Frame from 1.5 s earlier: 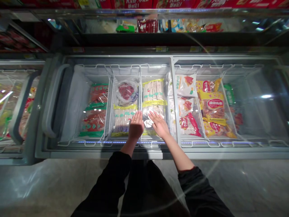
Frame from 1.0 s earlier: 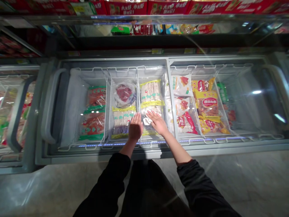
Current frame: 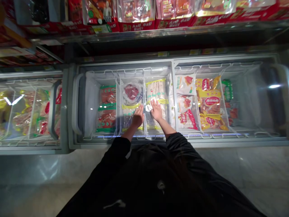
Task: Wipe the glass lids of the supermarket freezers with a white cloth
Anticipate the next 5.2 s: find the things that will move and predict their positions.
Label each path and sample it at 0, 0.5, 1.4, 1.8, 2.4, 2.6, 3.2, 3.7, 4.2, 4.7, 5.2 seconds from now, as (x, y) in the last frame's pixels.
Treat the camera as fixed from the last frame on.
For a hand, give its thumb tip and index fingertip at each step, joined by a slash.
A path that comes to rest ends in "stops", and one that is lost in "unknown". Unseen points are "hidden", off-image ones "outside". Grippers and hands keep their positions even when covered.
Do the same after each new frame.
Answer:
white wiping cloth: (149, 108) (147, 107) (159, 114) (162, 108) (163, 112) (167, 114) (166, 107) (172, 102) (170, 96) stops
left hand: (143, 115)/(144, 106) (143, 112)/(143, 103) (152, 113)/(154, 102) (159, 111)/(162, 101) (155, 113)/(159, 104) (153, 113)/(155, 105) (160, 113)/(164, 106) (169, 108)/(173, 102) (166, 102)/(172, 97) stops
right hand: (153, 110)/(151, 101) (151, 109)/(148, 100) (164, 116)/(158, 109) (165, 111)/(160, 104) (168, 114)/(163, 107) (172, 116)/(166, 109) (168, 114)/(170, 103) (173, 115)/(174, 106) (172, 110)/(174, 102) stops

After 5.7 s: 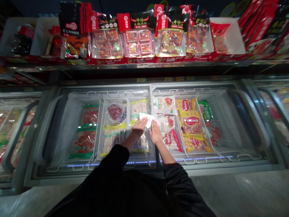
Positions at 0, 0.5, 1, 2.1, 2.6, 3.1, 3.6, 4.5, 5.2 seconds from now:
white wiping cloth: (146, 119) (141, 120) (129, 120) (128, 116) (126, 113) (131, 114) (143, 110) (151, 114) (145, 114)
left hand: (143, 126)/(148, 119) (140, 128)/(144, 121) (130, 129)/(132, 121) (132, 124)/(132, 117) (130, 120)/(130, 113) (135, 121)/(135, 113) (144, 117)/(146, 110) (149, 121)/(153, 115) (142, 120)/(144, 113)
right hand: (151, 129)/(152, 121) (148, 127)/(147, 119) (139, 124)/(140, 117) (145, 123)/(147, 115) (149, 122)/(150, 115) (149, 122)/(150, 115) (153, 125)/(152, 116) (153, 123)/(153, 116) (146, 120)/(146, 112)

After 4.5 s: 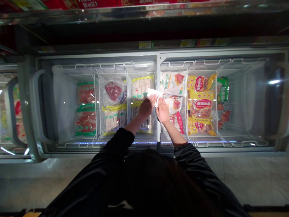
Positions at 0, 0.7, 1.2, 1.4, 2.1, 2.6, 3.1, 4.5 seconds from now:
white wiping cloth: (155, 96) (149, 96) (144, 96) (146, 92) (138, 92) (138, 90) (151, 90) (141, 82)
left hand: (153, 104)/(158, 97) (144, 104)/(147, 95) (125, 98)/(123, 89) stops
right hand: (157, 107)/(158, 99) (149, 104)/(149, 93) (137, 104)/(134, 96) (136, 95)/(137, 86) (129, 96)/(127, 89) (130, 94)/(129, 86) (144, 92)/(145, 83) (131, 85)/(131, 77)

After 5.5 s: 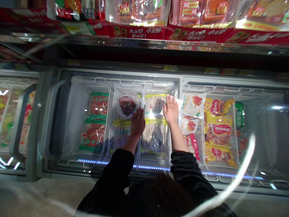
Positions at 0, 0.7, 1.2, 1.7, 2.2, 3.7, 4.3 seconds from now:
white wiping cloth: (174, 106) (167, 101) (168, 108) (164, 107) (160, 109) (159, 93) (159, 89)
left hand: (143, 118)/(144, 108) (143, 118)/(144, 108) (143, 112)/(145, 103) (142, 98)/(146, 89) stops
right hand: (165, 106)/(167, 97) (156, 101)/(158, 93) (158, 110)/(158, 101) (156, 108)/(154, 100) (153, 111)/(150, 103) (151, 93)/(151, 85) (151, 90)/(150, 82)

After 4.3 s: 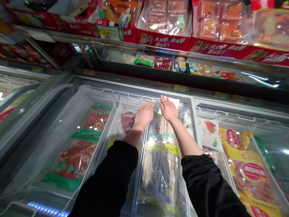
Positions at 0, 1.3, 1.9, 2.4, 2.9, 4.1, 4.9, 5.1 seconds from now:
white wiping cloth: (170, 105) (172, 102) (183, 107) (189, 106) (190, 107) (205, 176) outside outside
left hand: (151, 110)/(154, 103) (152, 110)/(154, 103) (154, 112)/(160, 105) (157, 113)/(157, 105) (162, 114)/(159, 105) (168, 149)/(173, 136) outside outside
right hand: (162, 104)/(160, 98) (163, 101)/(163, 94) (173, 106)/(173, 98) (178, 103)/(180, 96) (182, 105)/(182, 98) (194, 176)/(190, 157) outside/(217, 201) outside

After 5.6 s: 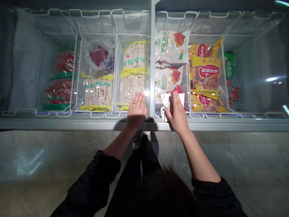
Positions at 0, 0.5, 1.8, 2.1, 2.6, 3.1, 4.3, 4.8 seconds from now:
white wiping cloth: (172, 103) (169, 104) (170, 105) (166, 113) (165, 105) (163, 101) (167, 100) (162, 95)
left hand: (142, 106)/(145, 93) (153, 114)/(156, 102) (150, 111)/(151, 99) stops
right hand: (166, 109)/(174, 91) (167, 116)/(160, 106) (173, 119)/(161, 110) (173, 123)/(160, 119) (171, 118)/(158, 112) (168, 114)/(155, 107) (169, 114)/(158, 102) (166, 109)/(155, 97)

